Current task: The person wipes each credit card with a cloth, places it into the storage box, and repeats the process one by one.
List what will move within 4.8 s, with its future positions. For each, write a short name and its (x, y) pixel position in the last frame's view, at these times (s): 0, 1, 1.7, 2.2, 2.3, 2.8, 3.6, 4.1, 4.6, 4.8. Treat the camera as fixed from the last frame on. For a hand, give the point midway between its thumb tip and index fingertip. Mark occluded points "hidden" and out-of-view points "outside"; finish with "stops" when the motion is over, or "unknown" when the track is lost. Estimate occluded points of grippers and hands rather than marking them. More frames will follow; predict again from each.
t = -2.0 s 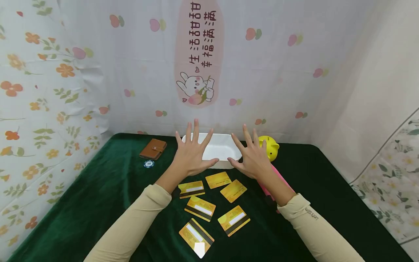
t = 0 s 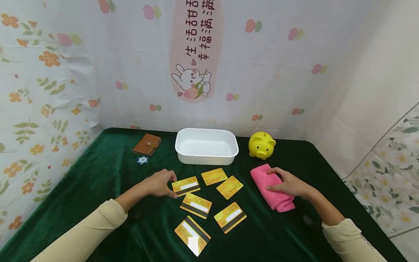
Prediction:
pink cloth with black trim: (272, 188) (272, 192) (273, 192) (259, 188) (256, 187) (240, 176) (219, 172) (220, 172) (237, 185) (243, 190)
gold credit card: (186, 186) (190, 182) (193, 178) (200, 171) (201, 170) (208, 165) hidden hidden hidden (207, 161)
left hand: (178, 190) (183, 179) (186, 173) (192, 169) (193, 167) (199, 163) (207, 160) stops
right hand: (269, 180) (265, 182) (264, 178) (255, 173) (253, 171) (241, 163) (225, 167) (225, 166) (230, 168) (233, 168)

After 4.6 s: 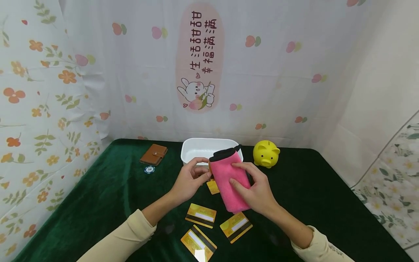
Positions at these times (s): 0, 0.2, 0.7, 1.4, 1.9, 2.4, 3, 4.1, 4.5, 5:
pink cloth with black trim: (230, 180) (233, 180) (237, 179) (241, 177) (246, 177) (248, 176) (247, 177) (249, 183) stops
left hand: (212, 168) (212, 168) (210, 167) (205, 166) stops
right hand: (234, 175) (236, 175) (241, 174) (244, 171) (250, 170) (251, 170) (250, 169) (252, 176) stops

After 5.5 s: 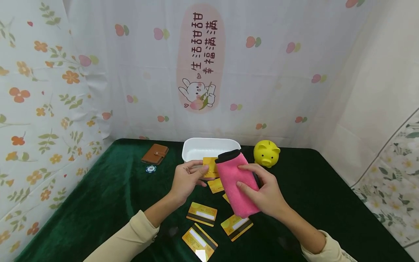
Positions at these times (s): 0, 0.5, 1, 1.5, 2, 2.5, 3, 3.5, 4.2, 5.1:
pink cloth with black trim: (238, 183) (234, 180) (226, 177) (226, 177) (231, 177) (236, 176) (241, 175) (247, 174) (253, 174) (253, 175)
gold credit card: (211, 167) (209, 168) (209, 169) (210, 169) (210, 170) (212, 168) (214, 167) (216, 165) (209, 157) (195, 152)
left hand: (210, 165) (209, 167) (211, 168) (211, 169) (211, 169) (210, 169) (209, 168) (207, 167) (199, 158) (190, 153)
right hand: (242, 176) (237, 175) (229, 171) (229, 171) (234, 170) (239, 169) (246, 168) (251, 168) (257, 166) (257, 168)

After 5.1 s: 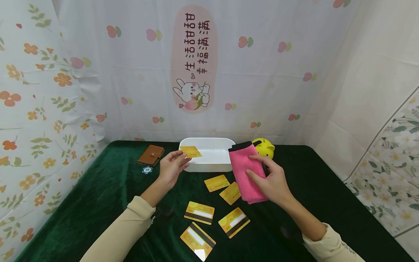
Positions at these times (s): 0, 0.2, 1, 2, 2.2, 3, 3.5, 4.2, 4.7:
pink cloth with black trim: (248, 172) (248, 173) (248, 176) (245, 185) (245, 185) (243, 186) (242, 186) (239, 183) (230, 179)
gold credit card: (199, 213) (199, 213) (199, 213) (199, 213) (199, 213) (198, 213) (198, 208) (200, 183) (202, 174)
left hand: (186, 153) (185, 152) (187, 169) (195, 202) (195, 206) (193, 210) (192, 204) (194, 182) (197, 173)
right hand: (252, 166) (251, 166) (251, 169) (249, 176) (249, 177) (247, 177) (245, 177) (242, 175) (232, 171)

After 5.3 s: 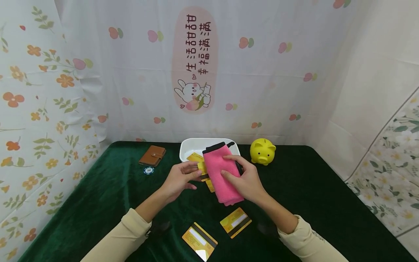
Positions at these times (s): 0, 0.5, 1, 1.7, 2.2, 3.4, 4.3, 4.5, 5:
pink cloth with black trim: (223, 175) (219, 173) (218, 170) (225, 169) (231, 168) (237, 169) (238, 167) (237, 167) (225, 169)
gold credit card: (204, 171) hidden hidden (205, 167) (207, 166) (211, 162) (206, 161) (207, 162) (204, 166)
right hand: (225, 166) (220, 166) (219, 165) (227, 163) (233, 162) (239, 161) (241, 159) (239, 160) (228, 162)

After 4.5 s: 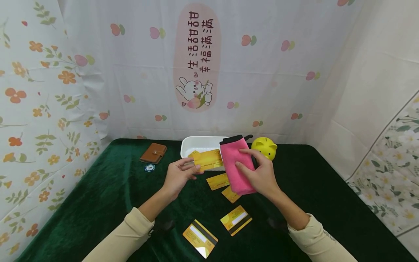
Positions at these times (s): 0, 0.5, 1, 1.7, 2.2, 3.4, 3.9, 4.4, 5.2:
pink cloth with black trim: (238, 165) (227, 167) (218, 168) (225, 166) (232, 165) (240, 166) (243, 167) (245, 172) (244, 180)
gold credit card: (208, 160) (206, 164) (205, 164) (204, 163) (208, 161) (204, 153) (197, 154) stops
left hand: (200, 163) (203, 162) (204, 163) (202, 163) (200, 161) (197, 153) (197, 162) (204, 194) (199, 231)
right hand: (241, 158) (229, 161) (220, 162) (227, 160) (234, 158) (243, 159) (245, 160) (248, 165) (247, 173)

